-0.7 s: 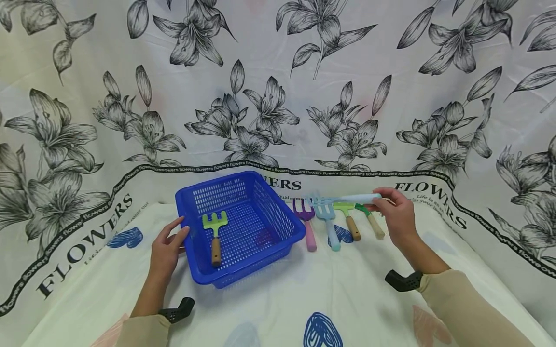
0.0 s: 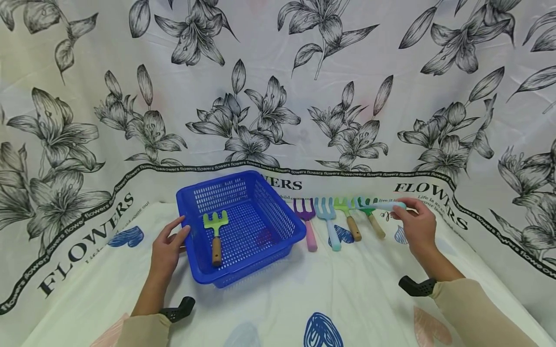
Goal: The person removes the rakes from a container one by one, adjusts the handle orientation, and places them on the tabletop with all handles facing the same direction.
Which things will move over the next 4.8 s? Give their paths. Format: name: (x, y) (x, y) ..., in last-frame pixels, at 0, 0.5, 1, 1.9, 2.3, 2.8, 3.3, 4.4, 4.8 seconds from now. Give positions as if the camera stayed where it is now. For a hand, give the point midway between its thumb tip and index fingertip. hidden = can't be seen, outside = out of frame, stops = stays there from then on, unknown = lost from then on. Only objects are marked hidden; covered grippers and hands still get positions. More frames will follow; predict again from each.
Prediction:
light blue toy rake: (379, 205) (390, 209) (402, 216) (400, 223) stops
right hand: (391, 204) (403, 210) (412, 216) (411, 240) (414, 244) (414, 245) (411, 239) (357, 228) (339, 225)

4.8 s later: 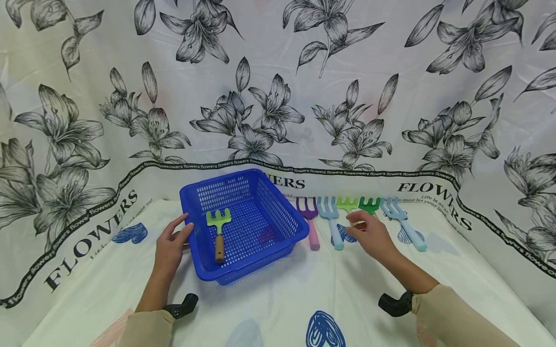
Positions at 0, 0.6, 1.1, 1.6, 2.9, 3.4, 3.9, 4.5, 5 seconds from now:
right hand: (342, 224) (320, 219) (298, 218) (276, 216) (236, 224) (219, 232) (208, 235) (195, 242) (201, 257)

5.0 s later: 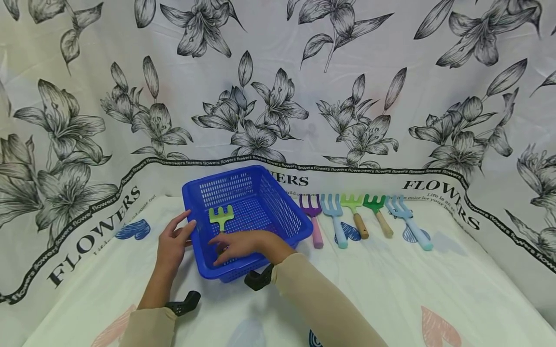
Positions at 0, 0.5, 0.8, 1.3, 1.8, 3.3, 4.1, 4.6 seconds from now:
lime green rake with wooden handle: (222, 231) (221, 232) (227, 229) (227, 225) (234, 219) (234, 220) (248, 225) (259, 221)
right hand: (204, 255) (209, 254) (213, 252) (215, 233) (222, 220) (229, 217) (249, 223) (270, 218)

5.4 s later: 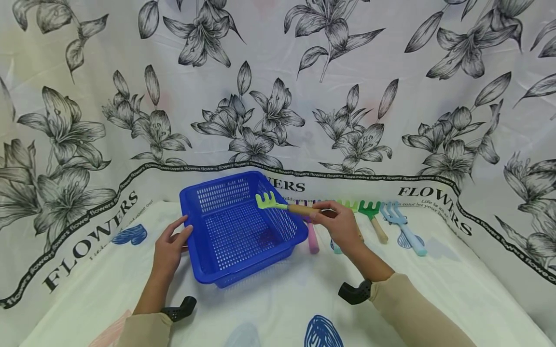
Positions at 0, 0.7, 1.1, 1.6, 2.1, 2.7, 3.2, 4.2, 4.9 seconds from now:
lime green rake with wooden handle: (288, 207) (315, 203) (326, 205) (346, 205) (365, 206) (384, 207) (401, 209) (423, 225) (424, 227)
right hand: (306, 212) (331, 212) (339, 218) (358, 220) (374, 220) (393, 222) (409, 224) (427, 235) (435, 243)

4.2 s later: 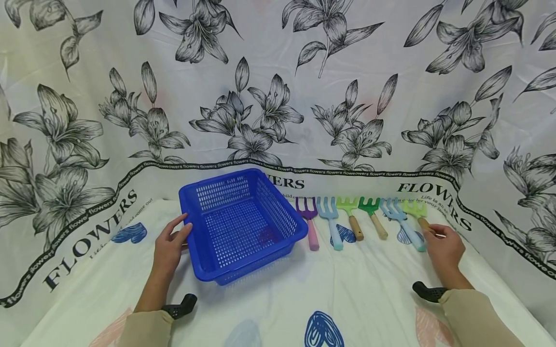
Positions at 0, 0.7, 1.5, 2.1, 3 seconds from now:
right hand: (426, 231) (434, 239) (442, 241) (441, 243) (444, 249)

